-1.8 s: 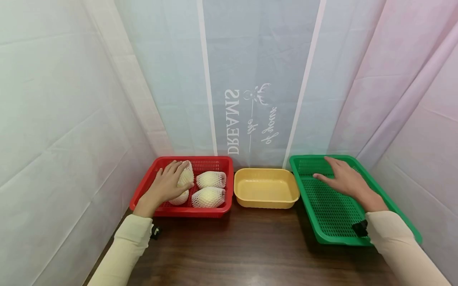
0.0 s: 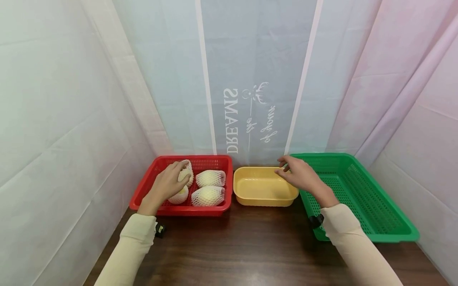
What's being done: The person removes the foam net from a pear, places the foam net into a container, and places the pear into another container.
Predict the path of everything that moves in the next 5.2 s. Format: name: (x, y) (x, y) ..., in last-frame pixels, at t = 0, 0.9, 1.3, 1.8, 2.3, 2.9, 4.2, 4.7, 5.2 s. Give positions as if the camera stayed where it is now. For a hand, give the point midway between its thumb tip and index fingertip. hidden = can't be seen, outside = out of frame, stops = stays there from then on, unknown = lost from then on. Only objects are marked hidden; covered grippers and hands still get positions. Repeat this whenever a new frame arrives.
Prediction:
left hand: (191, 170) (190, 168) (190, 167) (189, 165) (190, 162) (189, 160) (190, 167) (189, 171) (190, 173)
right hand: (280, 168) (256, 175) (248, 176) (242, 178) (237, 180) (235, 180) (230, 182) stops

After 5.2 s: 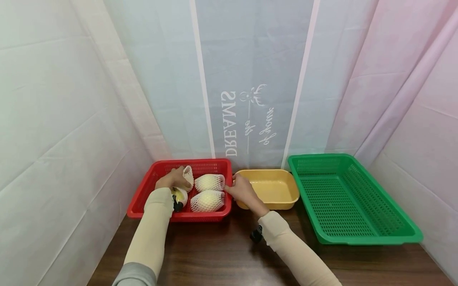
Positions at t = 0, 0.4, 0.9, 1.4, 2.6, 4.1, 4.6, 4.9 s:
yellow-green pear: (187, 178) (188, 177) (188, 176) (187, 172) (196, 167) (211, 170) (215, 172) (218, 172)
white foam net: (188, 176) (188, 176) (188, 174) (188, 171) (197, 165) (212, 169) (216, 170) (218, 171)
left hand: (189, 177) (190, 177) (190, 176) (191, 171) (200, 163) (216, 169) (221, 172) (224, 175)

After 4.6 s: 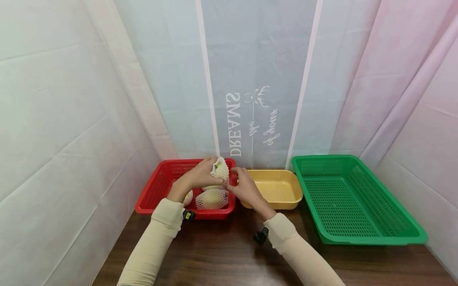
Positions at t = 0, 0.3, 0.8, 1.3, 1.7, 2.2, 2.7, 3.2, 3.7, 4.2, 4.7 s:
yellow-green pear: (220, 171) (222, 171) (225, 173) (228, 174) (231, 176) (236, 179) (242, 182) (245, 187) (251, 195) (255, 204) (257, 213)
white foam net: (220, 169) (223, 170) (225, 172) (228, 173) (232, 175) (237, 179) (242, 183) (245, 188) (251, 196) (255, 204) (257, 214)
left hand: (225, 171) (228, 174) (232, 176) (234, 176) (238, 177) (240, 181) (245, 185) (249, 190) (254, 199) (258, 206) (261, 215)
right hand: (231, 179) (230, 179) (230, 178) (233, 180) (239, 182) (245, 184) (249, 188) (255, 192) (260, 201) (264, 209) (265, 217)

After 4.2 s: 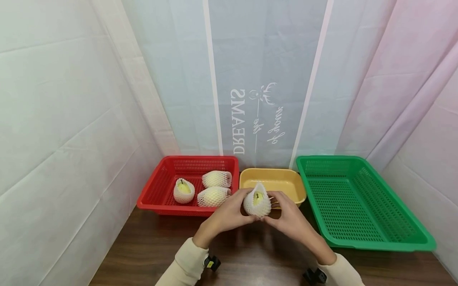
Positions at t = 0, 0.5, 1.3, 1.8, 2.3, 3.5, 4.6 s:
yellow-green pear: (257, 203) (259, 212) (258, 224) (258, 226) stops
white foam net: (257, 203) (259, 213) (258, 225) (257, 226) (257, 226) stops
left hand: (260, 205) (263, 215) (263, 227) (262, 230) stops
right hand: (266, 208) (267, 217) (265, 229) (265, 231) (265, 231) (263, 220) (264, 228)

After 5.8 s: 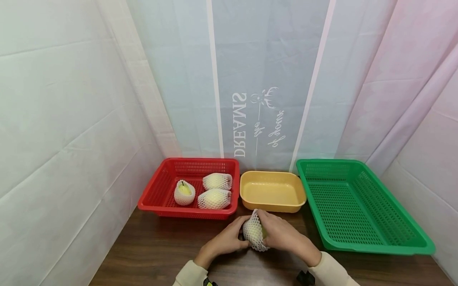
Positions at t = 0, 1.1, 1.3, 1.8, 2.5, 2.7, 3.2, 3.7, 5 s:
yellow-green pear: (256, 231) (257, 229) (257, 227) (258, 224) (259, 220) (260, 219) (260, 218) (261, 214) (267, 202)
white foam net: (253, 231) (253, 229) (253, 227) (251, 225) (249, 223) (249, 224) (251, 225) (252, 225) (257, 222)
right hand: (264, 230) (261, 230) (261, 228) (260, 225) (259, 223) (258, 222) (259, 220) (260, 216) (267, 203)

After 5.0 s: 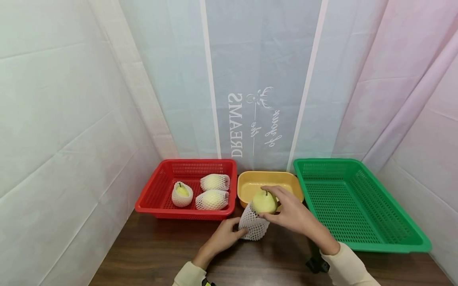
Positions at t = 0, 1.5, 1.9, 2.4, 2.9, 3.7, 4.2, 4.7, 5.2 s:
yellow-green pear: (264, 203) (281, 184) (285, 181) (288, 176) (293, 172) (301, 169) (305, 167) (309, 167) (312, 169)
white foam net: (254, 222) (262, 210) (267, 206) (270, 201) (271, 196) (276, 190) (278, 185) (279, 183) (282, 182)
left hand: (253, 229) (261, 217) (266, 214) (269, 209) (271, 205) (276, 199) (278, 193) (281, 189) (282, 190)
right hand: (264, 203) (282, 184) (287, 181) (291, 176) (295, 171) (303, 167) (307, 165) (313, 164) (317, 166)

